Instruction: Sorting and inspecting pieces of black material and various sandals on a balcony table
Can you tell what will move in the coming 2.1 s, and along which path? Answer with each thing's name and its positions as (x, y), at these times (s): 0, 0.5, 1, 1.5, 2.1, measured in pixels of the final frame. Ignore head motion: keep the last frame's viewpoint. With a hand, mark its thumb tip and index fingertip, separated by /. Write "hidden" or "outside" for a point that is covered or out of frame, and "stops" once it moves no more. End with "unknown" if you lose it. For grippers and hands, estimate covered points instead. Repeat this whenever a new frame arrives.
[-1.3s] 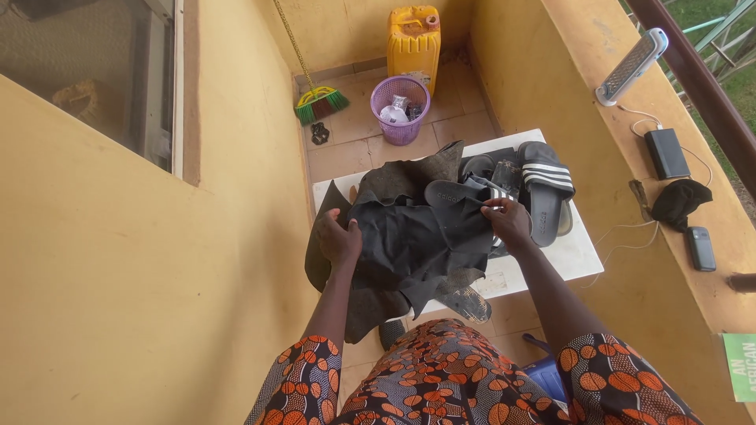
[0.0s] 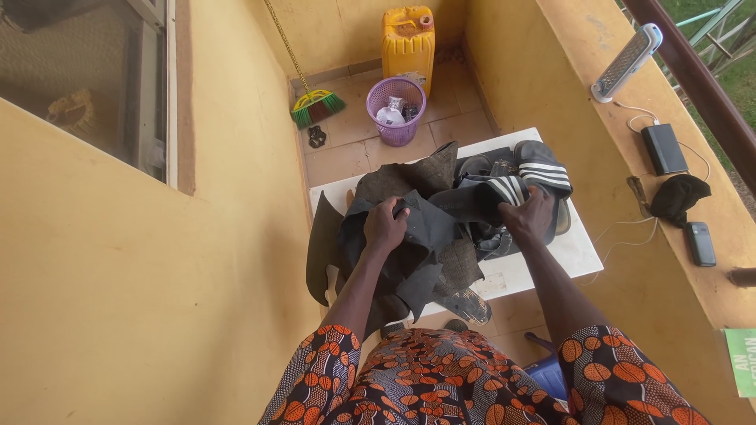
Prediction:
black slide sandal with white stripes: (482, 199) (508, 189) (470, 206) (447, 212) (447, 215)
left hand: (404, 206)/(401, 196) (400, 199)/(401, 192) (407, 194)/(407, 191) (418, 202)/(410, 213) (420, 232)/(409, 218)
right hand: (502, 205)/(526, 188) (543, 183)/(530, 155) (486, 192)/(458, 180) (475, 221)/(445, 195) (460, 192)/(471, 186)

